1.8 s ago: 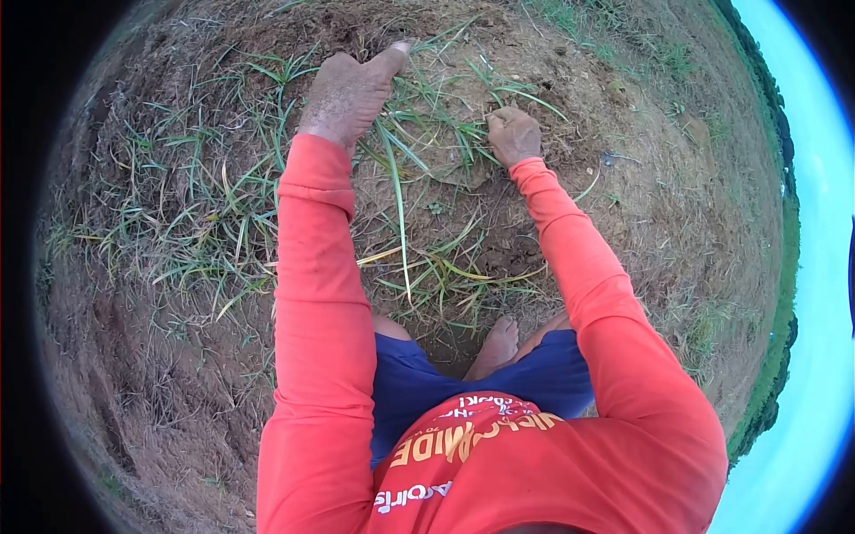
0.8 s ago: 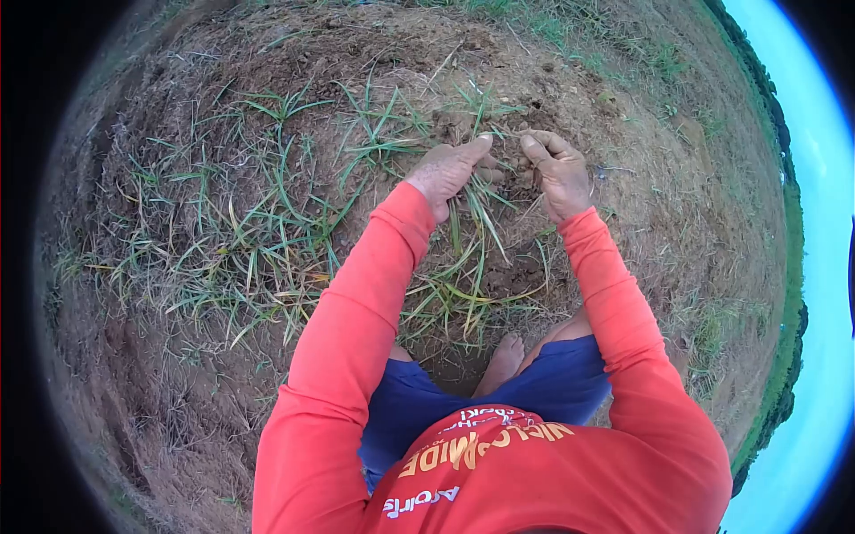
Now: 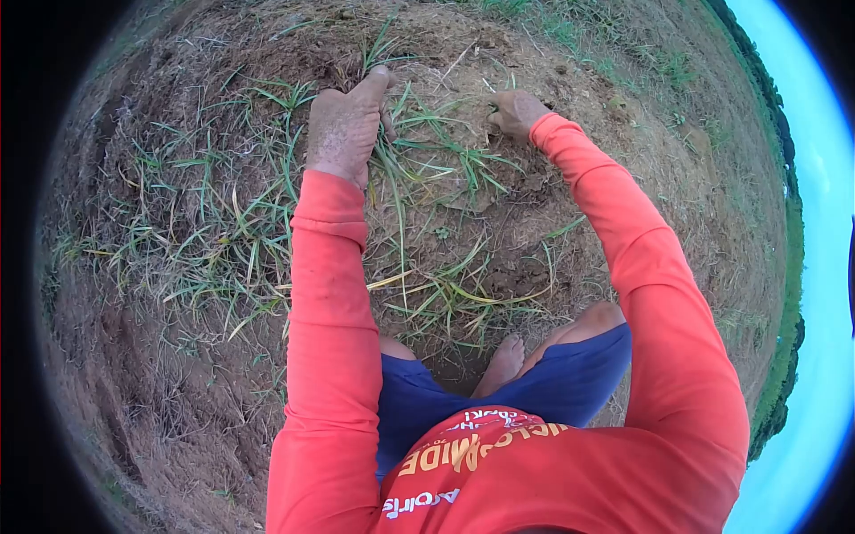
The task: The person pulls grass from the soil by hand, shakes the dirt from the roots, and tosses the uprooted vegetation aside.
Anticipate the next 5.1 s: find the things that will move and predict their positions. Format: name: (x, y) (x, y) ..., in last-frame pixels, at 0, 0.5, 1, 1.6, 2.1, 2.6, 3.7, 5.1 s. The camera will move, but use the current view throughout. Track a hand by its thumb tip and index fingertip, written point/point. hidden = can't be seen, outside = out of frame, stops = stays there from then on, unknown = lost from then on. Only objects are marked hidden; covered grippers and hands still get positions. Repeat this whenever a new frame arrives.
bunch of long grass with soil-covered roots: (381, 136) (379, 143) (396, 148) (490, 187) (301, 167) (308, 166) (368, 151) (452, 178)
leafy green grass tuft: (473, 160) (473, 160) (473, 160) (468, 158) (465, 156) (455, 143) (601, 134) hidden
small grass sprig: (502, 91) (513, 91) (559, 114) hidden hidden hidden hidden hidden
left hand: (387, 73)/(396, 87) (380, 77)/(386, 106) (414, 67)/(416, 93) (493, 126)/(499, 134) (289, 72)/(289, 86) (304, 79)/(304, 93) (404, 79)/(389, 106) (484, 145)/(469, 153)
right hand: (494, 114)/(495, 108) (507, 111)/(513, 110) (547, 121)/(553, 118) (503, 172)/(492, 153) (466, 169)/(470, 146) (463, 155)/(467, 151) (584, 141)/(584, 146) (538, 154)/(550, 106)

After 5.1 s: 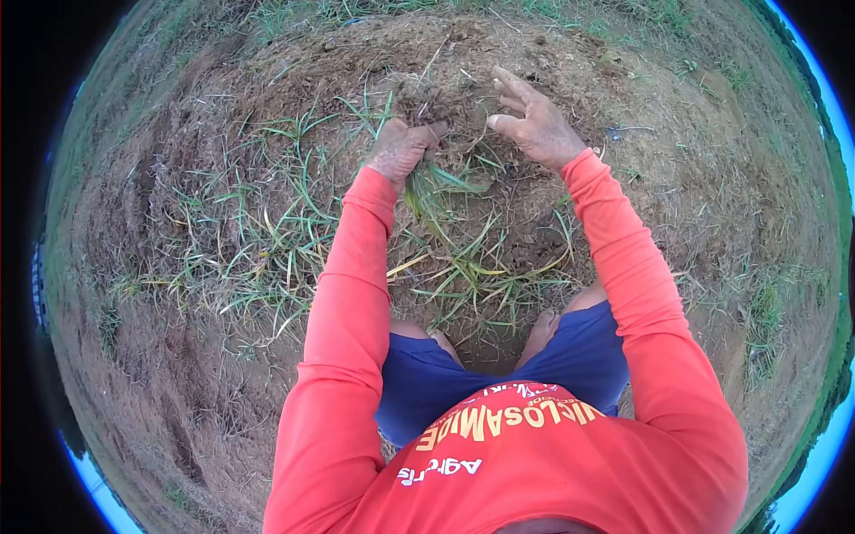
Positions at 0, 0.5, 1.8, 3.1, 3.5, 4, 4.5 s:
bunch of long grass with soil-covered roots: (425, 163) (327, 171) (324, 176) (357, 163) (361, 163) (366, 162) (380, 167)
left hand: (446, 127)/(436, 138) (329, 114)/(325, 143) (321, 117)/(317, 145) (365, 127)/(350, 138) (372, 123)/(358, 139) (383, 134)/(372, 138) (407, 129)/(405, 146)
right hand: (496, 121)/(500, 75) (485, 148)/(479, 127) (471, 149)/(476, 152) (463, 180)/(472, 168) (462, 172)/(470, 170) (504, 141)/(513, 149) (509, 128)/(516, 136)

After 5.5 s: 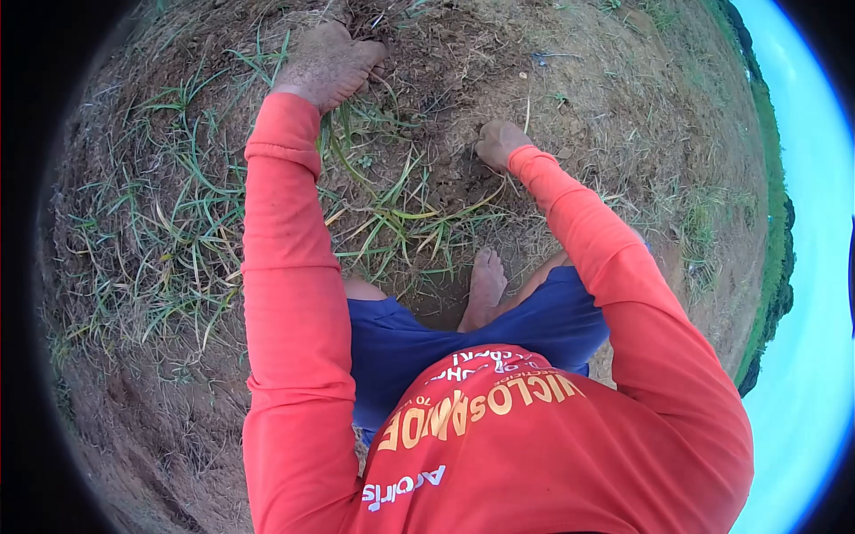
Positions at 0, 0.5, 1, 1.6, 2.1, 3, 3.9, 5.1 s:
bunch of long grass with soil-covered roots: (347, 96) (315, 106) (310, 111) (327, 98) (274, 101) (318, 93) (308, 104) (196, 162)
thin curved grass shoot: (526, 117) (513, 125) (499, 133) (484, 55) hidden hidden hidden hidden
left hand: (381, 53)/(358, 73) (341, 54)/(333, 62) (331, 53)/(324, 33) (360, 44)/(349, 66) (266, 38)/(272, 44) (323, 34)/(316, 51) (332, 42)/(312, 69) (167, 80)/(175, 105)
right hand: (483, 146)/(487, 145) (476, 137)/(485, 142) (482, 141)/(490, 143) (524, 66)/(517, 73) (471, 114)/(473, 114) (519, 100)/(525, 113) (469, 75)/(464, 79) (372, 124)/(378, 121)

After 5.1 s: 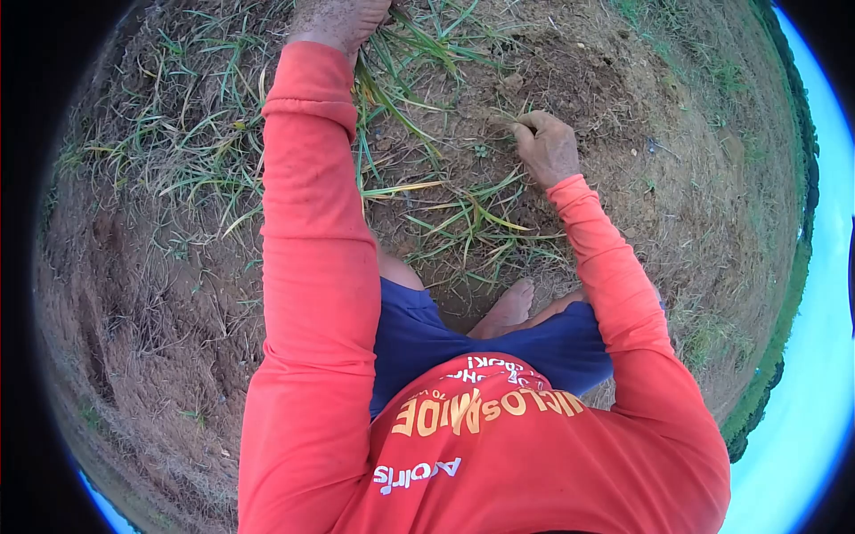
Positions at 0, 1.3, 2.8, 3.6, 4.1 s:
bunch of long grass with soil-covered roots: (381, 51) (387, 50) (363, 33) (362, 34) (369, 32)
left hand: outside outside outside outside/(371, 2) outside
right hand: (517, 126)/(520, 126) (511, 91)/(513, 88) (485, 32)/(496, 34) (492, 43)/(498, 39) (551, 22)/(558, 23)

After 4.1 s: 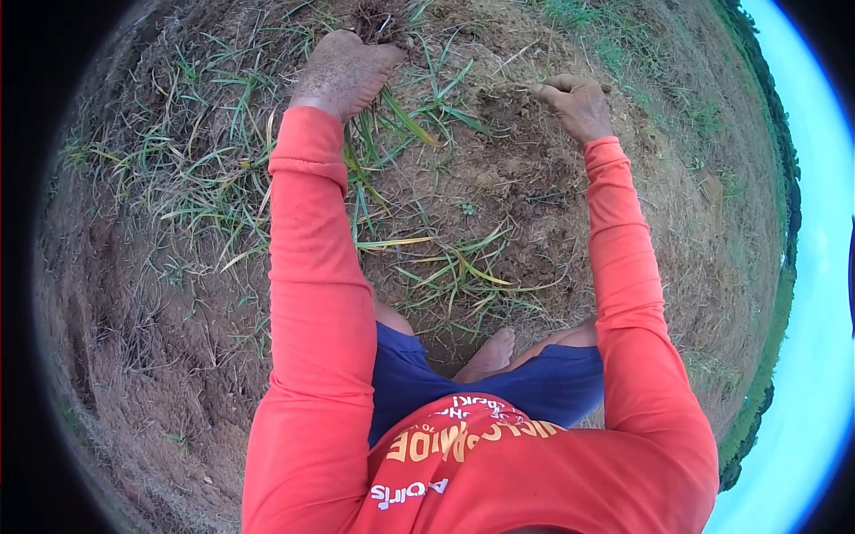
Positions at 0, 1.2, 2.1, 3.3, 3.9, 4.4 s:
bunch of long grass with soil-covered roots: (375, 96) (330, 98) (344, 98) (499, 93) hidden hidden
long-bladed green grass tuft: (440, 104) (416, 114) (560, 55) hidden hidden hidden
left hand: (386, 65)/(396, 63) (346, 41)/(336, 66) (371, 40)/(353, 71) (509, 69)/(486, 60) unknown
right hand: (538, 89)/(544, 87) (427, 112)/(434, 98) (552, 48)/(548, 47) (569, 139)/(564, 141) (571, 224)/(566, 218) (552, 194)/(544, 192)

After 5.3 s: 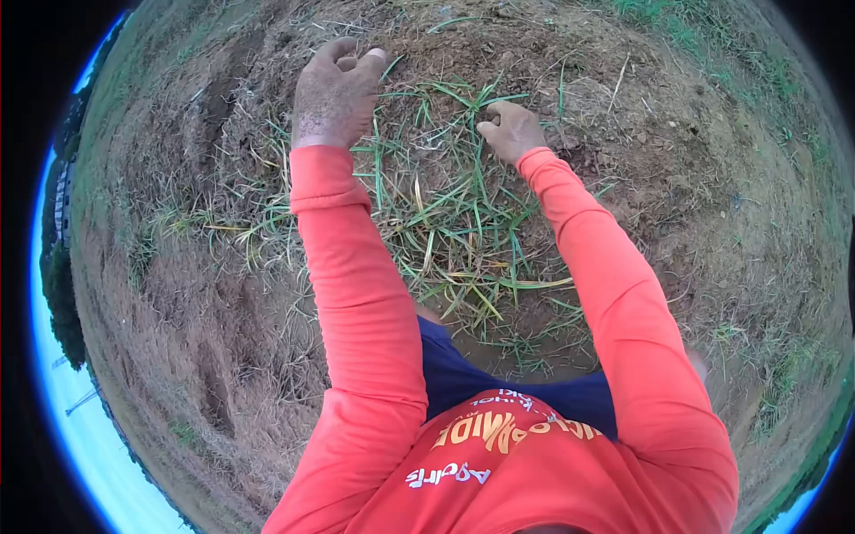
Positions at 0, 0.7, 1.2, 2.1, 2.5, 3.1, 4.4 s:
spiky green grass tuft: (478, 107) (485, 91) (538, 79) (282, 88) (292, 85) (302, 82) (298, 82)
left hand: (375, 51)/(350, 43) (310, 88)/(319, 89) (353, 95)/(357, 95) (302, 76)/(308, 93) (313, 79)/(317, 96) (316, 74)/(328, 97) (309, 87)/(313, 104)
right hand: (481, 122)/(489, 108) (470, 98)/(483, 101) (528, 81)/(538, 88) (484, 100)/(464, 78) (474, 103)/(479, 93) (479, 57)/(487, 56) (416, 103)/(432, 86)

